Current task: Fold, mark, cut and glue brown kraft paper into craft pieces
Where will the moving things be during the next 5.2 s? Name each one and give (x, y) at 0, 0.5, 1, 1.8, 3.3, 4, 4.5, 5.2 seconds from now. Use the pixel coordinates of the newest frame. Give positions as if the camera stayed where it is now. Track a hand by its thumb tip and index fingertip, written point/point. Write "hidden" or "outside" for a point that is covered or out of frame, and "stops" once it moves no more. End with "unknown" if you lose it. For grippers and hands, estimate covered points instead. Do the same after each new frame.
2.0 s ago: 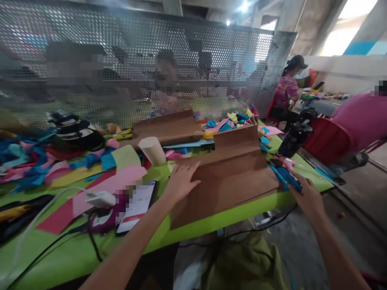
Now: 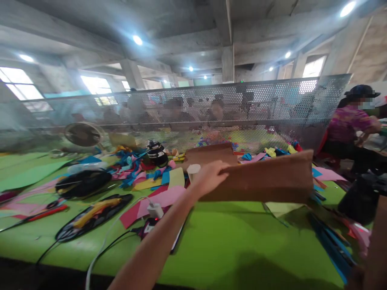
wide creased brown kraft sheet: (260, 180) (235, 124) (225, 156) (213, 158) stops
long brown kraft paper strip: hidden hidden hidden (265, 250) (227, 245) (223, 242) stops
yellow pencil: hidden hidden hidden hidden hidden hidden (315, 211) (324, 233)
crumpled tan paper scrap: hidden (269, 187) (269, 187) (269, 187) (269, 187) (270, 174) stops
left hand: (227, 174)/(231, 170) (206, 132)/(212, 128) (214, 155)/(218, 151) (238, 251)/(245, 238) (260, 276)/(265, 245) (258, 275)/(265, 245) (258, 273)/(265, 245) (263, 276)/(264, 246)

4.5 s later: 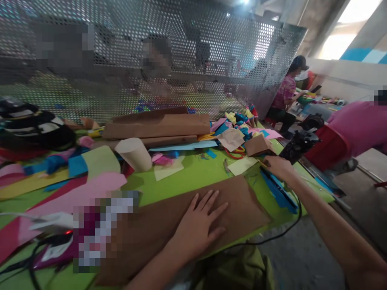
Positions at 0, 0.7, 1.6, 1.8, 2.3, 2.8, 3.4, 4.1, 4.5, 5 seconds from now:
long brown kraft paper strip: (187, 226) (187, 226) (187, 226) (187, 226) (187, 226) (187, 226) (187, 226) (172, 229) (172, 237) (172, 236)
yellow pencil: (264, 165) (274, 182) (237, 189) (245, 171) (252, 175) (251, 175) (259, 178) (254, 177) (263, 208) (259, 232)
right hand: (266, 166)/(264, 164) (262, 176)/(261, 172) (229, 186)/(222, 179) (238, 170)/(234, 164) (245, 174)/(241, 174) (242, 174)/(243, 174) (252, 178)/(249, 177) (246, 175)/(239, 171) (246, 198)/(243, 193) (250, 227)/(243, 226)

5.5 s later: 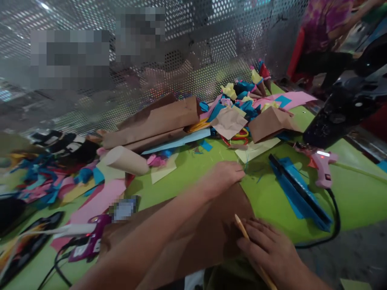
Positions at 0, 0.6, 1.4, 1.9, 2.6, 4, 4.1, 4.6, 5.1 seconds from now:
yellow pencil: (254, 252) (250, 245) (248, 241) (249, 243) (252, 251) (265, 281) (255, 258) stops
left hand: (243, 178)/(238, 181) (243, 176)/(239, 180) (242, 174)/(242, 177) (245, 180)/(241, 181) (245, 179)/(243, 182) (306, 241)/(317, 238) (262, 186)/(263, 182) (248, 167)/(248, 168) (253, 175)/(250, 168)
right hand: (250, 248)/(237, 244) (246, 242)/(236, 239) (245, 240)/(235, 237) (246, 242)/(236, 237) (245, 245)/(235, 238) (244, 249)/(234, 238) (244, 245)/(233, 237) stops

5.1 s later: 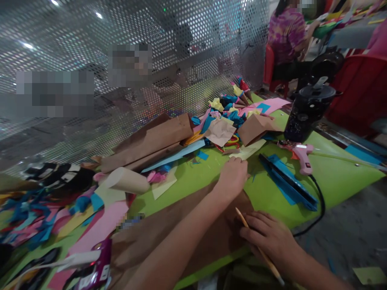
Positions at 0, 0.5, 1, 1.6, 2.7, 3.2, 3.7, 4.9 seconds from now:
yellow pencil: (259, 246) (259, 246) (260, 247) (258, 246) (258, 245) (258, 241) (257, 241) (273, 233)
left hand: (248, 174)/(245, 169) (249, 173)/(248, 172) (257, 178)/(252, 175) (251, 173)/(252, 176) (252, 169)/(252, 170) unknown
right hand: (247, 237)/(239, 233) (247, 235)/(239, 232) (248, 236)/(238, 232) (248, 235)/(239, 232) (247, 234)/(237, 229) (247, 234)/(239, 229) (244, 234)/(235, 229) (249, 220)/(241, 212)

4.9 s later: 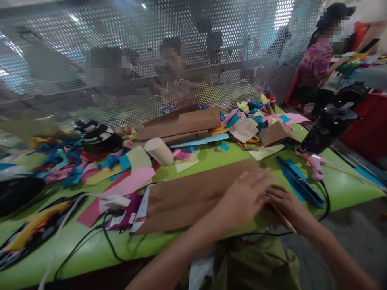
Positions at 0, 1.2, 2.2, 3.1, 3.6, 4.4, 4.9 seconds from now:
long brown kraft paper strip: (206, 200) (206, 204) (233, 207) (234, 213) (231, 201) stops
yellow pencil: (283, 217) (259, 162) (253, 198) (239, 170) (223, 164) stops
left hand: (270, 198)/(277, 179) (242, 203)/(241, 181) (254, 238)/(270, 229) (244, 239)/(244, 201) (241, 231)/(243, 199) (244, 233)/(245, 201) (243, 233)/(245, 200)
right hand: (262, 204)/(255, 197) (249, 160)/(250, 161) (245, 199)/(236, 190) (233, 166)/(227, 166) (214, 167)/(219, 167) stops

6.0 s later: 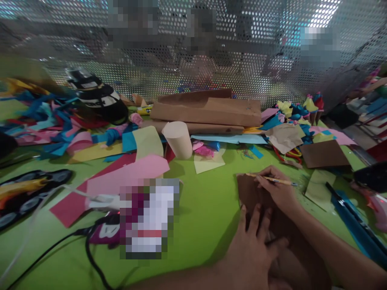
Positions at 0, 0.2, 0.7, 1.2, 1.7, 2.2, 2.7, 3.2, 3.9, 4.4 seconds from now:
yellow pencil: (272, 179) (274, 179) (278, 179) (281, 179) (283, 178) (291, 179) (299, 180) (305, 183) (314, 187) (317, 192)
right hand: (257, 176)/(259, 178) (258, 175)/(261, 178) (263, 175)/(265, 178) (267, 174)/(269, 178) (268, 174)/(271, 177) (275, 174)/(278, 178) (283, 175)/(286, 178) (289, 176)/(292, 180) (293, 180)/(297, 183) (297, 184)/(300, 187)

